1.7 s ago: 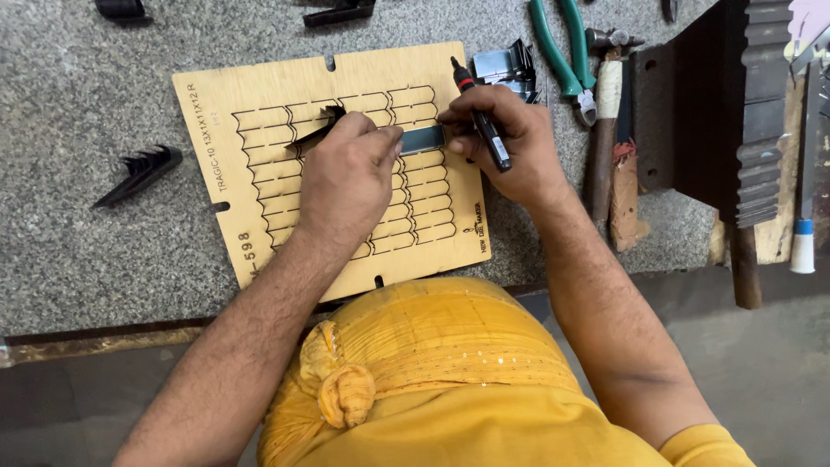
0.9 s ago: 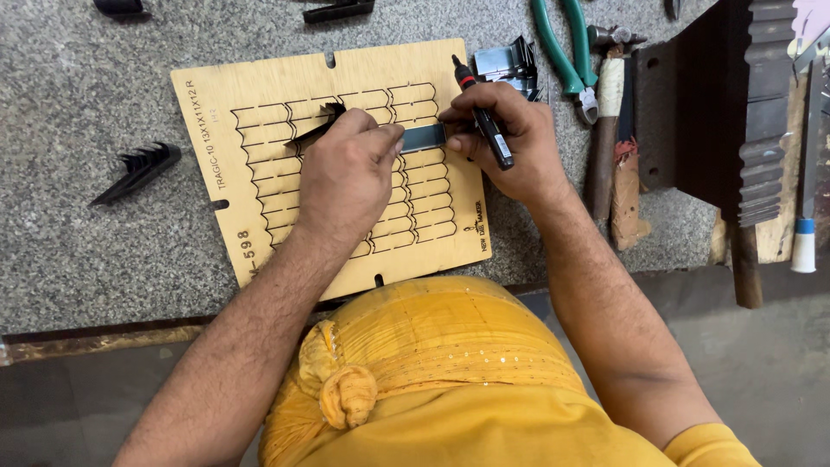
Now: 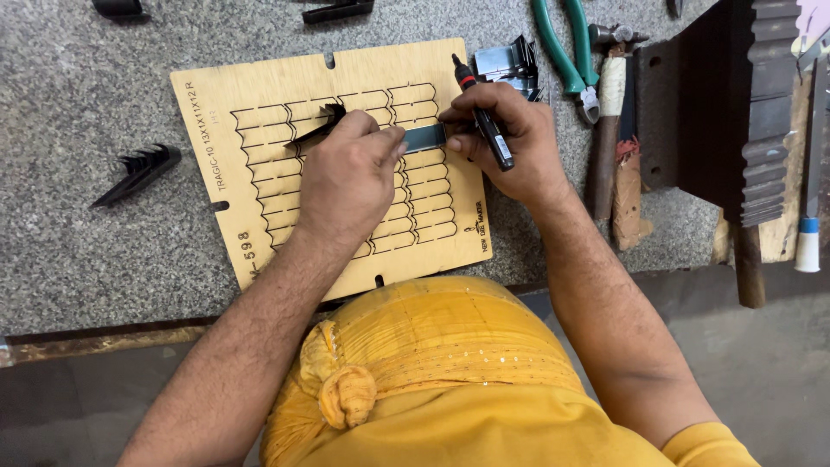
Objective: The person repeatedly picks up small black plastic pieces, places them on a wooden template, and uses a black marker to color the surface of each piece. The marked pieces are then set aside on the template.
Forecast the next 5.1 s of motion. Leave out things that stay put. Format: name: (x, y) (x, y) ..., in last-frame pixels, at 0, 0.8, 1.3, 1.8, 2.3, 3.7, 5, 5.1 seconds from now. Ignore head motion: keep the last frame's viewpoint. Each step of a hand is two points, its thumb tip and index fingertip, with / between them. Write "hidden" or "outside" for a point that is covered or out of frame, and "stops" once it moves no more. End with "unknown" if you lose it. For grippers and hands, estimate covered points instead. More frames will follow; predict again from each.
black permanent marker: (484, 114) (503, 147) (488, 152) (488, 148) (488, 148) (557, 42) (568, 34) (576, 52)
bent blue-black strip: (420, 139) (422, 138) (420, 139) (421, 138) (420, 138) (509, 51) (525, 38) (525, 38)
left hand: (404, 145)/(403, 134) (405, 146)/(404, 137) (405, 147)/(404, 137) (405, 145)/(403, 137) (405, 145)/(402, 139) (319, 161)/(311, 139) (305, 169)/(280, 119) (305, 167)/(284, 123)
right hand: (448, 139)/(458, 104) (496, 151)/(483, 130) (468, 156)/(464, 138) (466, 152)/(462, 135) (467, 152)/(463, 136) (534, 40)/(560, 2) (541, 27)/outside (536, 44)/(565, 16)

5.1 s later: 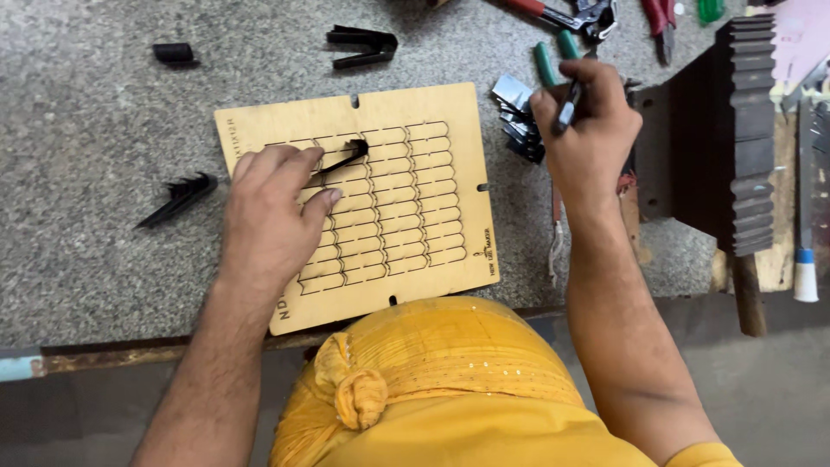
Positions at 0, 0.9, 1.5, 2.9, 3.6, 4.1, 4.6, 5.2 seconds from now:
black permanent marker: (572, 99) (511, 189) (497, 191) (491, 152) (496, 136) stops
bent blue-black strip: hidden (304, 174) (407, 190) (449, 165) (449, 156) (453, 164) stops
left hand: (333, 193)/(318, 155) (292, 181)/(287, 171) (398, 199)/(391, 175) (433, 177)/(428, 159) (433, 167)/(430, 155) (436, 171)/(435, 156) stops
right hand: (537, 91)/(561, 69) (485, 190)/(497, 168) (470, 201)/(479, 171) (468, 175)/(474, 142) (473, 163)/(479, 124) (475, 168)/(481, 129) stops

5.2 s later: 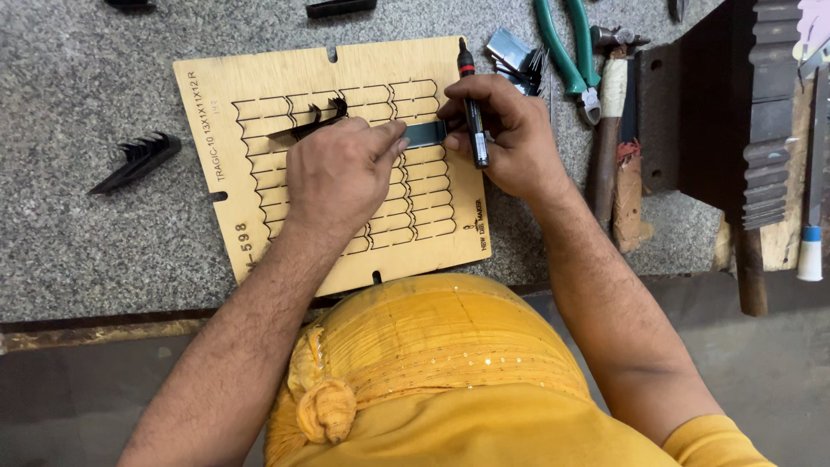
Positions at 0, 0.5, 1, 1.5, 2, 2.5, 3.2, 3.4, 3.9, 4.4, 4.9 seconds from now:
black permanent marker: (471, 105) (473, 106) (472, 105) (497, 141) (489, 142) (489, 144) (483, 118) (467, 120) (556, 41) (536, 105) (534, 130)
bent blue-black strip: (423, 134) (423, 135) (424, 134) (424, 133) (425, 134) (425, 134) (424, 134) (416, 135) (504, 41) (506, 49) (506, 49)
bent blue-black strip: hidden hidden hidden hidden hidden hidden hidden hidden hidden (300, 122) (366, 148)
left hand: (407, 144)/(403, 128) (407, 144)/(403, 129) (407, 143)/(402, 128) (405, 142)/(400, 130) (407, 143)/(402, 128) (407, 144)/(402, 130) (405, 147)/(401, 131) (402, 147)/(398, 126) (284, 141)/(267, 114) (282, 136)/(270, 126) (344, 156)/(341, 154)
right hand: (445, 138)/(449, 92) (445, 140)/(450, 93) (445, 140)/(451, 90) (484, 146)/(477, 129) (470, 148)/(465, 129) (470, 148)/(466, 130) (450, 144)/(456, 101) (443, 148)/(448, 102) (524, 64)/(550, 5) (500, 117)/(521, 82) (494, 143)/(510, 109)

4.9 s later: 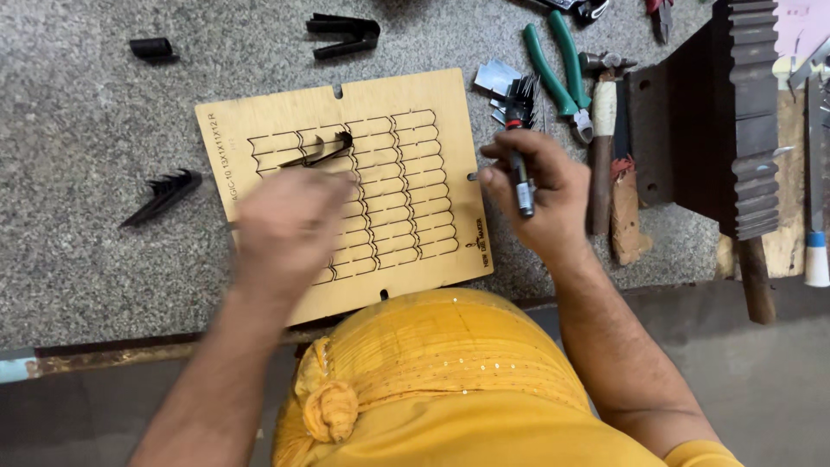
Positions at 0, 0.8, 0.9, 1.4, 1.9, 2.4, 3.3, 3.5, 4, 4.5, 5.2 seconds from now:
black permanent marker: (519, 156) (465, 155) (465, 154) (468, 147) (466, 147) (466, 147) (480, 188) stops
bent blue-black strip: (367, 178) (417, 174) stops
left hand: (347, 186)/(345, 183) (404, 194)/(400, 173) (404, 187)/(400, 169) (402, 176)/(402, 163) stops
right hand: (483, 168)/(495, 138) (439, 179)/(442, 145) (438, 177)/(442, 144) (442, 166)/(447, 134) (440, 167)/(446, 135) (439, 166)/(444, 134) (464, 195)/(458, 175) (460, 193)/(459, 171) stops

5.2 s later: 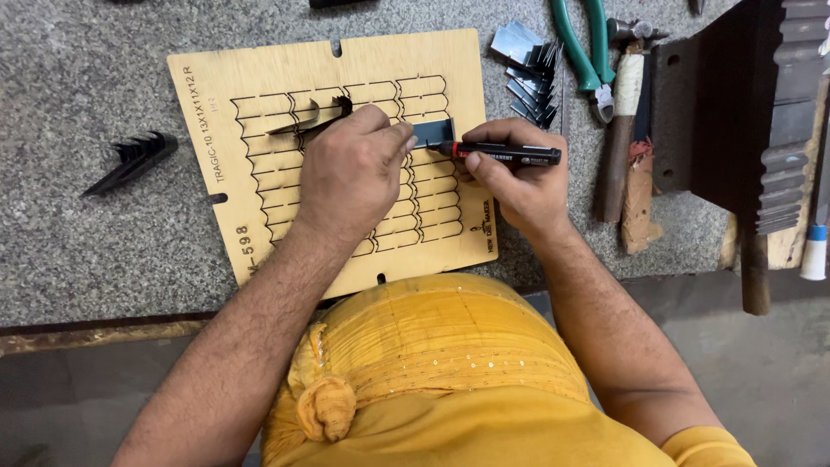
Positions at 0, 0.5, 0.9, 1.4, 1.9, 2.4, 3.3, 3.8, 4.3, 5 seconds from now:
black permanent marker: (497, 152) (478, 121) (562, 42) (542, 77) (496, 122) (484, 117) (484, 114) (485, 111) (490, 108) (500, 153)
bent blue-black strip: (431, 134) (426, 136) (506, 46) stops
bent blue-black strip: hidden hidden hidden (298, 112) (431, 153) (427, 138) stops
left hand: (413, 140)/(408, 132) (413, 145)/(408, 133) (358, 148)/(354, 132) (270, 133)/(268, 108) (391, 172)/(403, 155) (407, 160)/(410, 129) (406, 143)/(407, 127) stops
right hand: (476, 158)/(472, 137) (454, 153)/(459, 106) (519, 66)/(541, 19) (501, 92)/(525, 53) (461, 150)/(473, 102) (452, 151)/(456, 107) (452, 140)/(458, 102) (452, 139)/(459, 100) (462, 135)/(471, 92) (477, 160)/(475, 137)

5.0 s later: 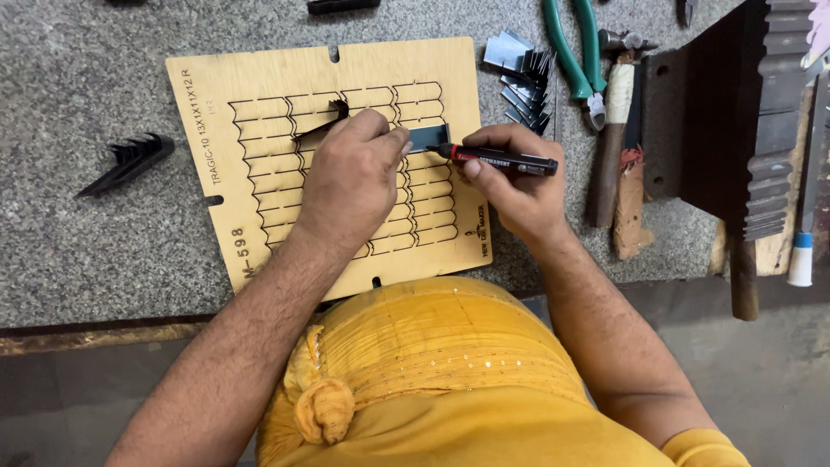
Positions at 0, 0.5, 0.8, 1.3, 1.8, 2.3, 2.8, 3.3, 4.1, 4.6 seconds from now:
black permanent marker: (495, 158) (489, 156) (490, 154) (492, 153) (471, 125) (539, 49) (537, 115) (513, 134) (494, 118) (499, 110)
bent blue-black strip: (427, 137) (425, 137) (426, 138) (427, 137) (423, 137) (503, 49) stops
bent blue-black strip: hidden hidden hidden hidden hidden hidden (311, 120) (358, 146) (424, 144) (424, 139)
left hand: (408, 149)/(405, 134) (408, 149)/(405, 135) (408, 148)/(405, 135) (408, 149)/(404, 134) (404, 148)/(404, 133) (313, 143)/(304, 123) (298, 134)/(291, 123) (330, 157)/(328, 148) (401, 152)/(405, 134) (401, 151)/(404, 131)
right hand: (473, 165)/(471, 142) (468, 163)/(467, 141) (468, 160)/(467, 137) (472, 160)/(467, 141) (443, 158)/(450, 108) (526, 70)/(544, 11) (505, 106)/(524, 85) (470, 145)/(481, 116) (447, 150)/(453, 120) (447, 142)/(460, 117)

